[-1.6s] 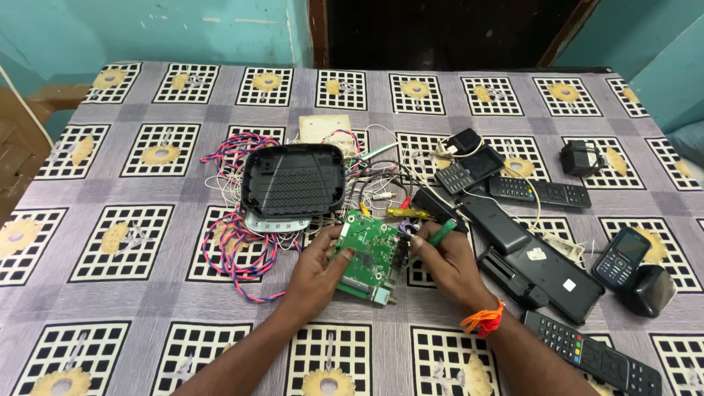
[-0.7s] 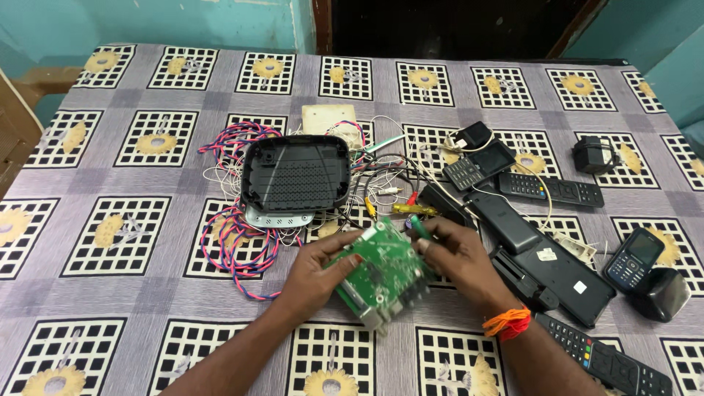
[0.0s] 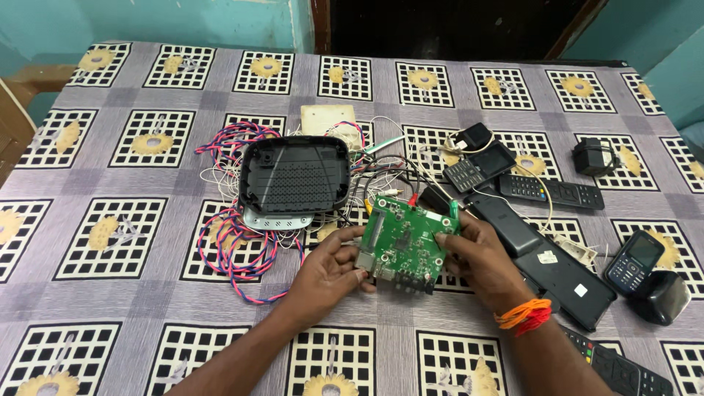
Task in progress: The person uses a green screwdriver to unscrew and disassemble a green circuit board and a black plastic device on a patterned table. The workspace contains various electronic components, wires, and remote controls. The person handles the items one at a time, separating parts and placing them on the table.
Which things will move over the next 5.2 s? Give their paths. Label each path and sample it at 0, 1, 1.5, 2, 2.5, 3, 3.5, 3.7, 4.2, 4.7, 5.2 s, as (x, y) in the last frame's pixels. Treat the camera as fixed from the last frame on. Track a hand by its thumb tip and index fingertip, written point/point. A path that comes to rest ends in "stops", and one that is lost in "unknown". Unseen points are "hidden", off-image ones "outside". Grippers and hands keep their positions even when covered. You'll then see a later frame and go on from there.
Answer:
green circuit board: (405, 244) (396, 281) (396, 280) (381, 274) (377, 266) stops
green screwdriver: (454, 213) (438, 232) (442, 221) (453, 221) (437, 241) (443, 242) (436, 246) (445, 242) (422, 281) stops
left hand: (364, 271)/(367, 229) (359, 259)/(364, 240) (357, 254)/(362, 241) (344, 242)/(353, 236) (338, 236)/(344, 230) (348, 247)/(348, 228) (357, 263)/(348, 223) stops
right hand: (437, 236)/(435, 234) (424, 249)/(431, 251) (435, 234)/(436, 242) (447, 226)/(431, 242) (427, 255)/(421, 244) (431, 255)/(428, 248) (427, 265)/(423, 236) (443, 261)/(425, 242) (411, 301)/(407, 281) (408, 299)/(403, 275) (409, 300)/(402, 277)

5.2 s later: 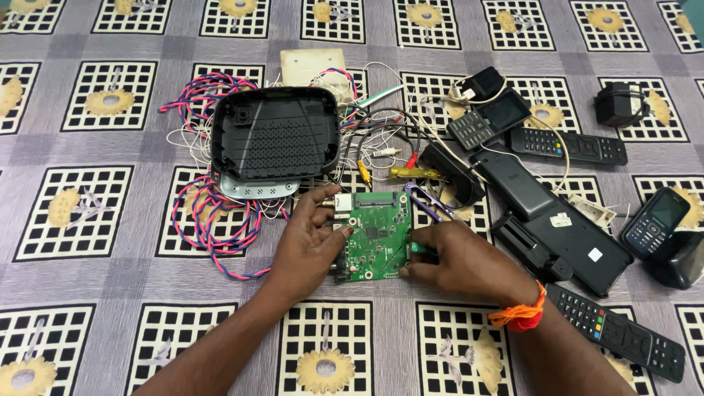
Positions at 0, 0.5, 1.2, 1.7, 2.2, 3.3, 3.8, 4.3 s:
green circuit board: (373, 235) (375, 235) (375, 238) (375, 237) (376, 221) (383, 235) stops
green screwdriver: (419, 250) (451, 207) (431, 222) (423, 236) (431, 250) (463, 199) (468, 193) (457, 197)
left hand: (348, 232)/(339, 188) (350, 232)/(339, 187) (346, 233)/(338, 189) (348, 233)/(338, 188) (335, 247)/(345, 178) (348, 231)/(362, 211) stops
right hand: (406, 273)/(399, 248) (429, 220)/(434, 231) (420, 249)/(421, 233) (418, 253)/(410, 239) (419, 263)/(413, 255) (439, 213)/(436, 211) (472, 179)/(445, 193) (451, 193)/(436, 192)

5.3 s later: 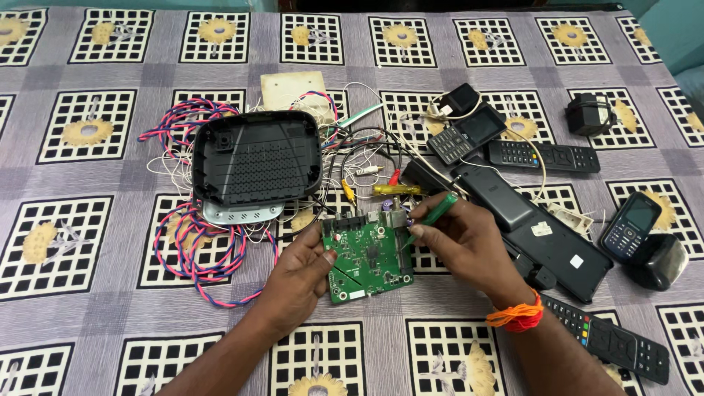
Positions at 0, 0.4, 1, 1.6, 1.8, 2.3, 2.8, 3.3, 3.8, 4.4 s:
green circuit board: (366, 256) (368, 257) (367, 259) (368, 258) (368, 258) (368, 259) (370, 258) (369, 258) (368, 250) (381, 257)
green screwdriver: (432, 216) (440, 211) (438, 221) (442, 221) (445, 222) (436, 223) (444, 214) (441, 219) (472, 214) (440, 220)
left hand: (334, 253)/(345, 227) (336, 255)/(347, 229) (336, 255)/(346, 232) (338, 255)/(347, 228) (336, 256)/(345, 229) (339, 255)/(349, 231) (338, 256)/(348, 228) (337, 255)/(348, 232) (331, 255)/(339, 225) (333, 296)/(378, 285)
right hand: (416, 231)/(415, 219) (424, 222)/(417, 215) (419, 232)/(412, 225) (422, 233)/(416, 222) (424, 233)/(416, 223) (415, 233)/(409, 224) (427, 223)/(421, 214) (424, 228)/(417, 222) (454, 221)/(442, 226) (423, 239)/(414, 226)

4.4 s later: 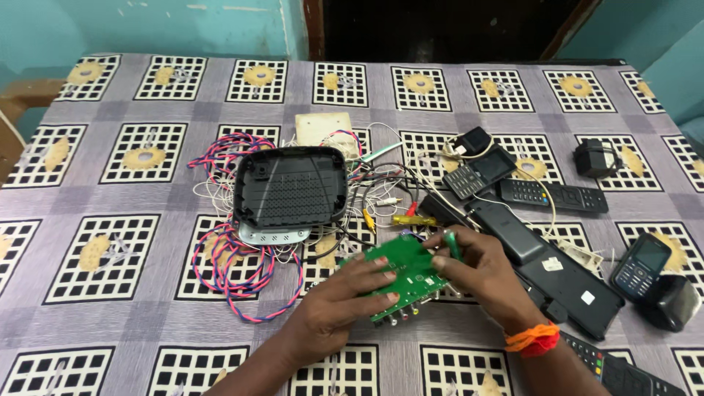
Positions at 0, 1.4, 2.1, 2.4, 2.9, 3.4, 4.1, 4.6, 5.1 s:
green circuit board: (398, 276) (413, 228) (401, 227) (400, 228) (397, 233) (386, 233) (383, 241) (377, 243) (376, 232)
green screwdriver: (453, 245) (478, 222) (459, 225) (458, 226) (454, 230) (433, 242) (458, 239) (527, 215) (428, 259)
black plastic casing shell: (290, 187) (290, 187) (290, 187) (286, 186) (277, 178) stops
perforated metal plate: (272, 235) (272, 235) (276, 238) (264, 229) (245, 217) stops
pink and blue twisted wire: (233, 262) (233, 262) (233, 262) (203, 241) (192, 225) (212, 232) stops
left hand: (352, 310)/(395, 301) (316, 249)/(323, 238) (301, 308)/(305, 284) (276, 276)/(284, 262) (265, 253)/(274, 235) (331, 292)/(337, 282) (383, 339)/(387, 322) (403, 300)/(400, 289) (374, 276)/(404, 258)
right hand: (437, 262)/(429, 250) (457, 231)/(449, 230) (438, 237)/(432, 233) (437, 238)/(431, 235) (432, 244)/(427, 232) (420, 251)/(429, 226) (453, 241)/(435, 250) (511, 215)/(512, 217) (439, 274)/(434, 245)

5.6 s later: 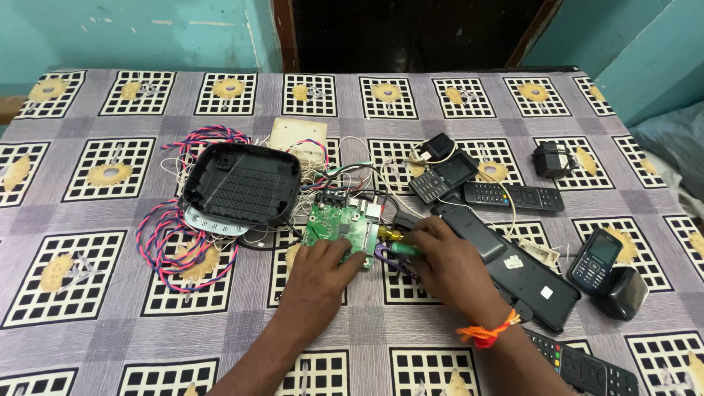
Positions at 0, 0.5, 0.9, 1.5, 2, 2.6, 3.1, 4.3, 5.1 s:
green screwdriver: (401, 250) (402, 235) (444, 227) (410, 255) (457, 218) (401, 269) (405, 267) (424, 249) (454, 227)
yellow screwdriver: (389, 234) (388, 233) (409, 212) (388, 262) (338, 231) (318, 257) (347, 283) (176, 271) (302, 252)
purple thread snips: (392, 262) (392, 262) (392, 262) (392, 262) (392, 262) (387, 261) (382, 269) (163, 333) (163, 329)
oblong black plastic device: (408, 221) (408, 221) (408, 221) (408, 221) (408, 221) (408, 221) (408, 221) (414, 230) (426, 228)
left hand: (337, 270)/(358, 255) (330, 269)/(351, 252) (331, 269)/(349, 251) (356, 274)/(375, 247) (315, 244)/(321, 234) (329, 264)/(326, 258) (374, 285)/(381, 261) (198, 289)/(194, 279) (300, 259)/(299, 244)
right hand: (413, 260)/(405, 240) (416, 250)/(410, 228) (446, 239)/(444, 218) (411, 274)/(405, 249) (453, 222)/(456, 208) (409, 280)/(408, 264) (395, 286)/(396, 268) (423, 265)/(426, 243) (452, 238)/(458, 222)

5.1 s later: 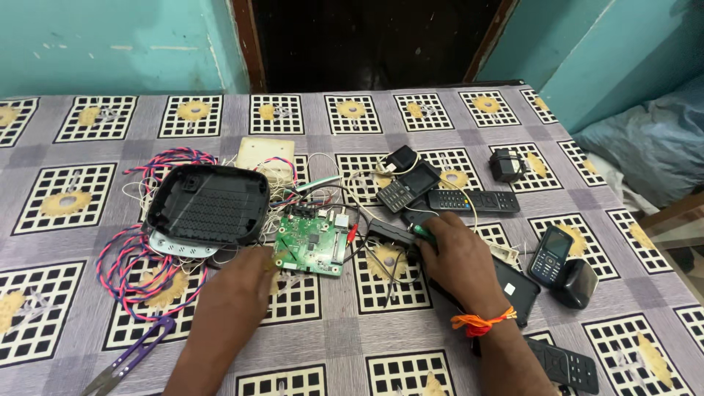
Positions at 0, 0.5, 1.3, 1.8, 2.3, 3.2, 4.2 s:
green screwdriver: (422, 232) (414, 239) (398, 255) (379, 294) (384, 291) (388, 276) (457, 231)
yellow screwdriver: (274, 267) (259, 267) (232, 268) stops
oblong black plastic device: (393, 234) (392, 235) (362, 272) (340, 297) (349, 295) (347, 299) (323, 285)
left hand: (273, 274)/(271, 260) (242, 275)/(259, 243) (339, 311)/(326, 258) (344, 320)/(332, 259) (336, 317)/(332, 257) (332, 315)/(329, 253) (329, 301)/(320, 273)
right hand: (422, 243)/(426, 226) (408, 256)/(416, 231) (391, 278)/(382, 249) (373, 310)/(358, 285) (370, 320)/(351, 276) (368, 327)/(360, 282) (441, 226)/(443, 219)

